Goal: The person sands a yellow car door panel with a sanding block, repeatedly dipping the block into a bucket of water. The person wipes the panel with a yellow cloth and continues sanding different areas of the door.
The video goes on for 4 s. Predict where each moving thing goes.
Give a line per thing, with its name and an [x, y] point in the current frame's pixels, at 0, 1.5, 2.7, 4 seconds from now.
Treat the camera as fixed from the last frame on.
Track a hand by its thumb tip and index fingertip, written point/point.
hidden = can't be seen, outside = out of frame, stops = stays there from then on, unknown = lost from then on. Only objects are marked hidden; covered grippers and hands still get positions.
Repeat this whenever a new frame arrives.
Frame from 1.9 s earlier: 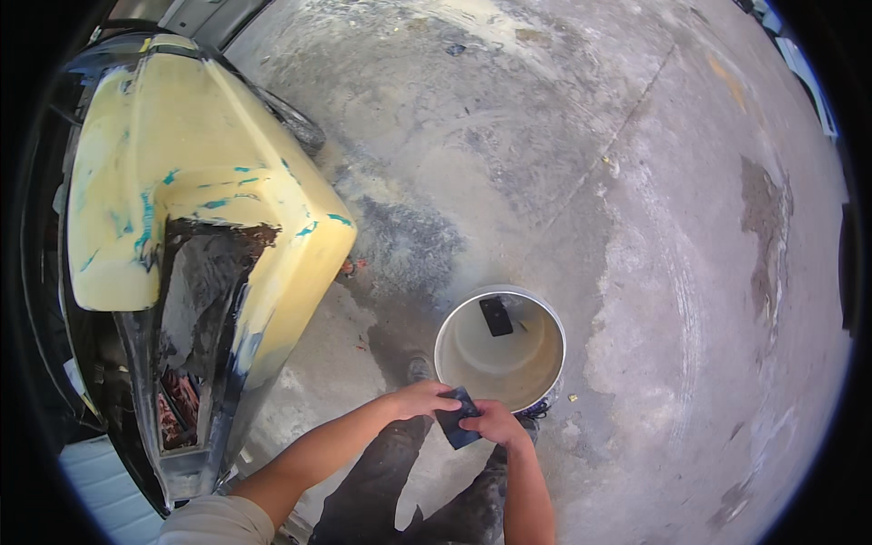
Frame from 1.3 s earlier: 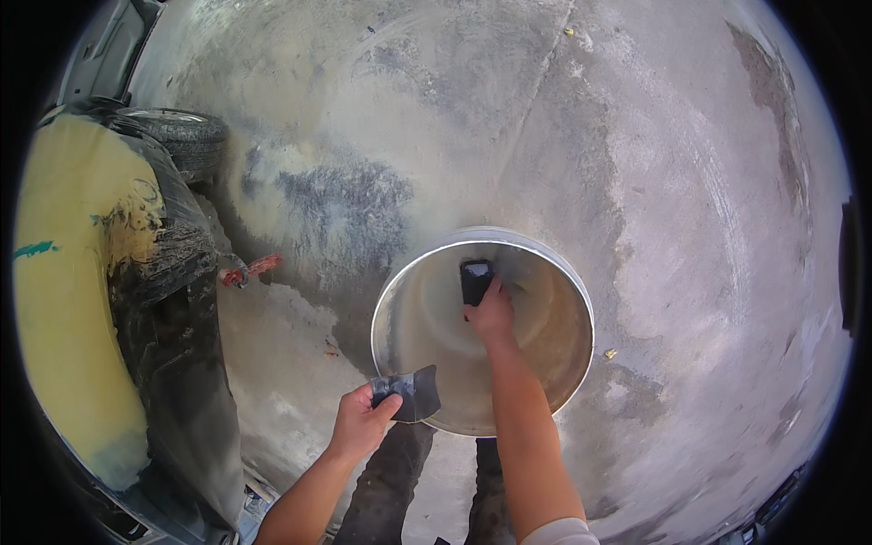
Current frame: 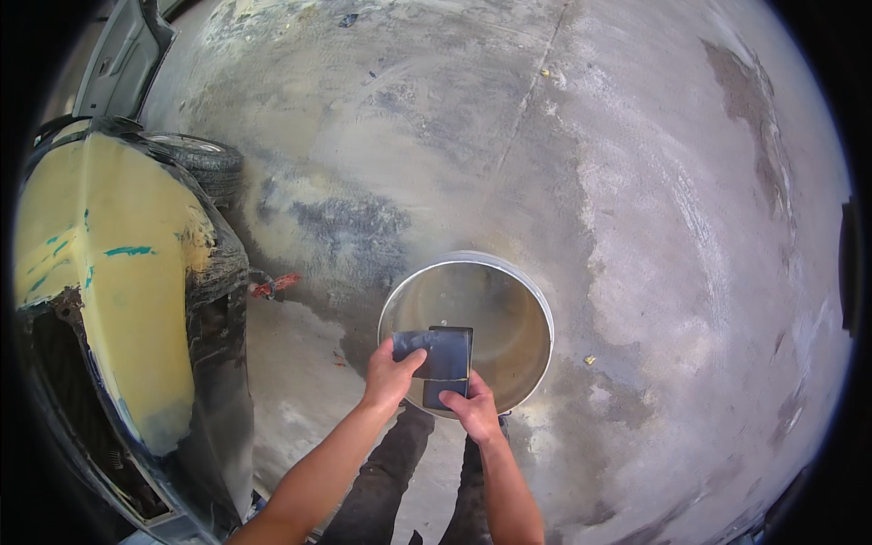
dark gray sandpaper sheet: [431, 354] [438, 374] [449, 395] [244, 504]
black rectangular sanding block: [447, 373] [448, 380] [461, 394] [245, 500]
left hand: [422, 350]/[420, 339] [423, 359]/[432, 342] [457, 352]/[454, 332] [183, 368]/[231, 368]
right hand: [439, 393]/[443, 368] [440, 411]/[463, 377] [433, 401]/[456, 397] [215, 471]/[238, 377]

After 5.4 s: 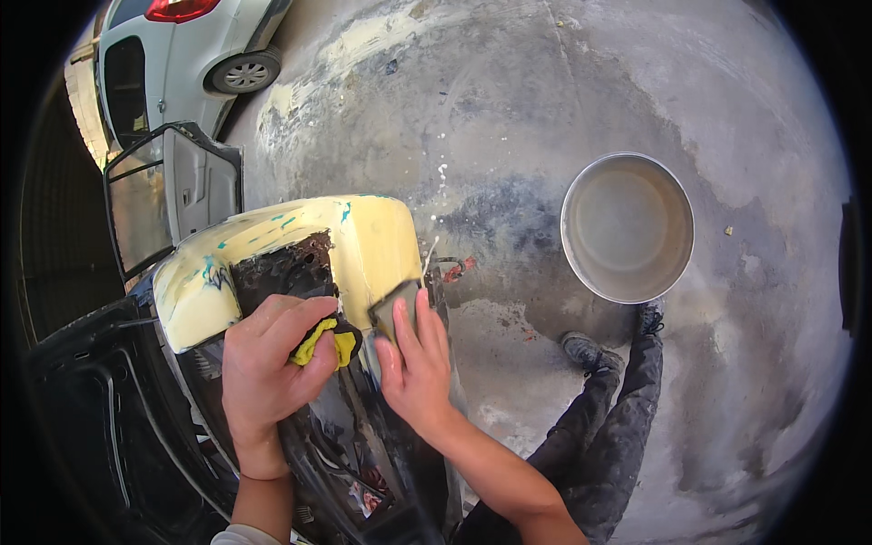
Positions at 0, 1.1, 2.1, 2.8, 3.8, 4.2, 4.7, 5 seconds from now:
dark gray sandpaper sheet: [399, 311] [398, 314] [409, 282] [431, 297] [426, 401] [423, 380] [426, 300] [417, 303]
black rectangular sanding block: [401, 313] [399, 317] [410, 285] [431, 300] [427, 404] [424, 383] [426, 303] [418, 306]
yellow and gray cloth: [324, 343] [331, 330] [351, 299] [349, 303] [350, 299] [351, 319] [337, 381] [337, 373]
left hand: [321, 336]/[326, 305] [336, 338]/[331, 319] [346, 316]/[342, 268] [345, 317]/[347, 266] [346, 312]/[350, 268] [339, 338]/[356, 296] [335, 368]/[342, 357] [334, 357]/[341, 346]
right hand: [378, 340]/[398, 299] [378, 371]/[393, 333] [392, 335]/[413, 299] [414, 331]/[434, 305] [410, 387]/[431, 358] [411, 378]/[429, 351] [412, 348]/[431, 320] [397, 338]/[418, 304]

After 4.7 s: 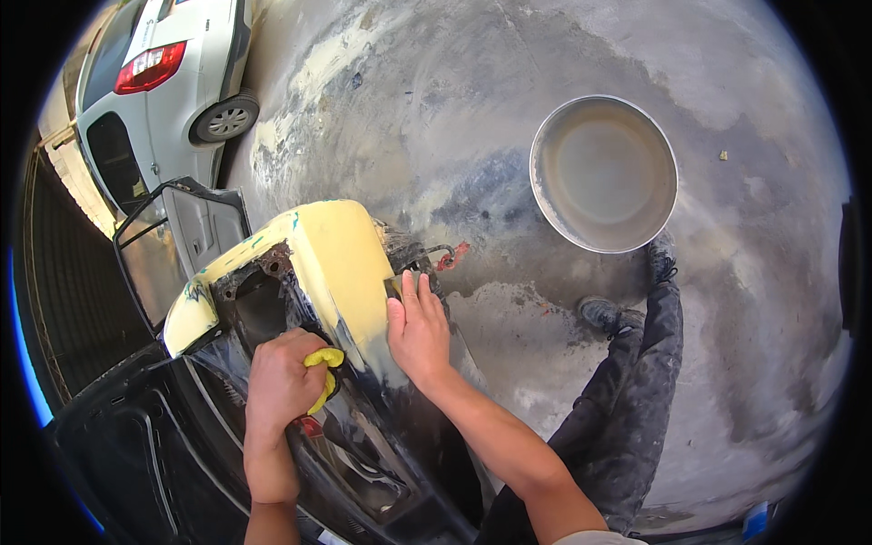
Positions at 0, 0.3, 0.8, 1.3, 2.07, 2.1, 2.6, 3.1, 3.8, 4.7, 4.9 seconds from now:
dark gray sandpaper sheet: [405, 289] [390, 292] [388, 269] [377, 313] [344, 262] [345, 279] [328, 221] [320, 243] [362, 205] [365, 257] [359, 199]
black rectangular sanding block: [405, 292] [392, 295] [389, 271] [378, 316] [345, 264] [347, 282] [330, 224] [321, 246] [362, 208] [366, 260] [359, 202]
yellow and gray cloth: [320, 373] [317, 365] [318, 359] [257, 376] [192, 352] [193, 353] [201, 348] [200, 350] [196, 356] stops
left hand: [316, 361]/[322, 351] [312, 351]/[318, 340] [307, 348]/[315, 338] [249, 359]/[246, 348] [216, 359]/[190, 341] [214, 361]/[189, 344] [211, 356]/[190, 340] [215, 350]/[192, 337] [207, 348]/[186, 344] [208, 357]/[185, 351] [208, 357]/[185, 350]
right hand: [399, 337]/[413, 307] [377, 328]/[391, 293] [379, 321]/[391, 287] [359, 333]/[368, 296] [320, 266]/[332, 220] [321, 275]/[332, 229] [320, 269]/[328, 224] [310, 285]/[312, 240] [354, 239]/[373, 211] [342, 252]/[361, 222] [344, 236]/[364, 208]

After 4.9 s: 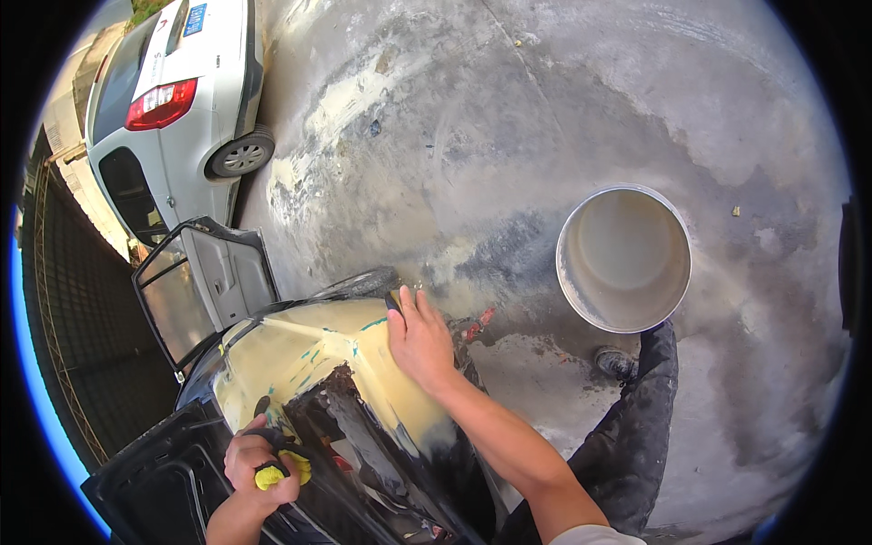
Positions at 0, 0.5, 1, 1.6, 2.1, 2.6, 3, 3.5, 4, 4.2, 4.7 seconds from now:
dark gray sandpaper sheet: [403, 304] [417, 404] [410, 409] [410, 307] [424, 339] [425, 365] [425, 350] [464, 437] [447, 389] [410, 331] [420, 347]
black rectangular sanding block: [403, 307] [418, 407] [411, 412] [410, 309] [424, 341] [426, 368] [426, 353] [464, 438] [448, 390] [412, 333] [422, 349]
yellow and gray cloth: [279, 463] [280, 467] [277, 465] [271, 472] [266, 474] [274, 472] [273, 471] [260, 475] [267, 474] [273, 470] [277, 467]
left hand: [287, 458]/[269, 459] [282, 452]/[269, 462] [280, 451]/[266, 459] [273, 460]/[257, 464] [262, 462]/[248, 469] [273, 460]/[262, 473] [269, 461]/[260, 476] [257, 462]/[240, 468] [264, 465]/[251, 476] [267, 463]/[255, 474] [273, 467]/[256, 480]
right hand: [392, 340]/[408, 311] [398, 413]/[409, 384] [388, 404]/[397, 374] [411, 345]/[421, 319] [420, 358]/[429, 333] [404, 361]/[415, 329] [407, 348]/[416, 315] [448, 444]/[456, 420] [435, 392]/[438, 366] [420, 366]/[420, 340] [419, 362]/[421, 334]

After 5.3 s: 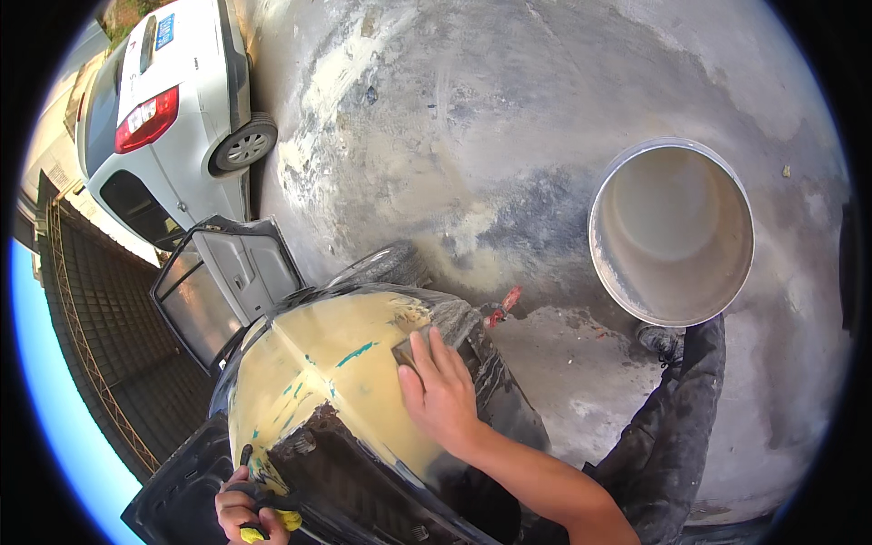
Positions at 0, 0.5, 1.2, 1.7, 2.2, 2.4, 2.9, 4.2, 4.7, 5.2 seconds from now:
dark gray sandpaper sheet: [417, 352] [399, 306] [377, 300] [412, 377] [448, 396] [446, 374] [431, 351] [469, 391] [474, 460] [422, 405]
black rectangular sanding block: [418, 354] [399, 309] [378, 303] [414, 380] [449, 398] [446, 377] [433, 354] [468, 393] [475, 463] [424, 408]
yellow and gray cloth: [267, 516] [268, 515] [270, 513] [268, 510] [263, 508] [263, 507] [263, 509] [258, 498] [261, 502] [270, 505]
left hand: [266, 508]/[252, 515] [265, 505]/[254, 511] [267, 505]/[255, 511] [258, 498]/[251, 505] [256, 496]/[246, 501] [255, 497]/[245, 504] [252, 498]/[244, 504] [248, 485]/[243, 494] [252, 490]/[247, 499] [264, 492]/[256, 501]
right hand: [405, 370]/[416, 336] [392, 351]/[405, 316] [376, 343]/[387, 305] [399, 409]/[411, 373] [437, 412]/[450, 381] [434, 392]/[445, 366] [433, 381]/[441, 355] [459, 425]/[474, 398] [453, 453]/[469, 427] [405, 416]/[414, 382]

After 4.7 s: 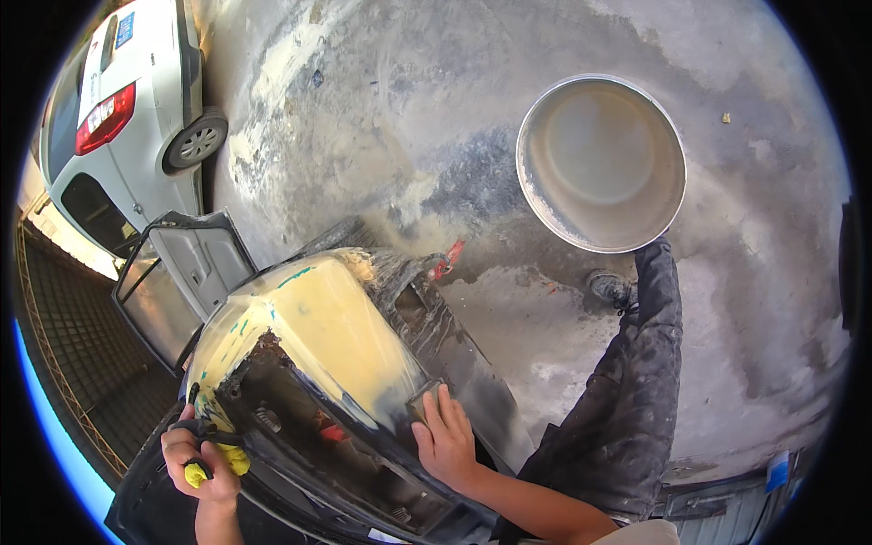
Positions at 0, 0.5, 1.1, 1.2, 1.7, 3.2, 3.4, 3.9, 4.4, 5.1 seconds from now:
dark gray sandpaper sheet: [429, 403] [366, 338] [345, 252] [360, 321] [350, 274] [360, 368] [378, 386] [354, 318] [367, 279] [370, 308]
black rectangular sanding block: [431, 406] [368, 341] [346, 255] [362, 323] [350, 277] [362, 370] [380, 388] [356, 320] [367, 282] [372, 310]
yellow and gray cloth: [214, 456] [223, 459] [232, 457] [235, 460] [234, 464] [231, 456] [230, 453] [228, 450] [227, 454] [229, 467]
left hand: [204, 443]/[200, 454] [216, 444]/[207, 454] [235, 445]/[218, 456] [234, 448]/[219, 457] [236, 451]/[220, 460] [233, 439]/[219, 451] [233, 437]/[218, 449] [231, 435]/[218, 449] [223, 440]/[210, 451] [227, 458]/[211, 462]
right hand: [407, 398]/[419, 367] [350, 351]/[356, 313] [340, 286]/[353, 253] [344, 316]/[352, 280] [338, 287]/[348, 254] [360, 399]/[354, 371] [369, 407]/[364, 380] [344, 339]/[346, 300] [367, 314]/[377, 283] [352, 313]/[360, 276]

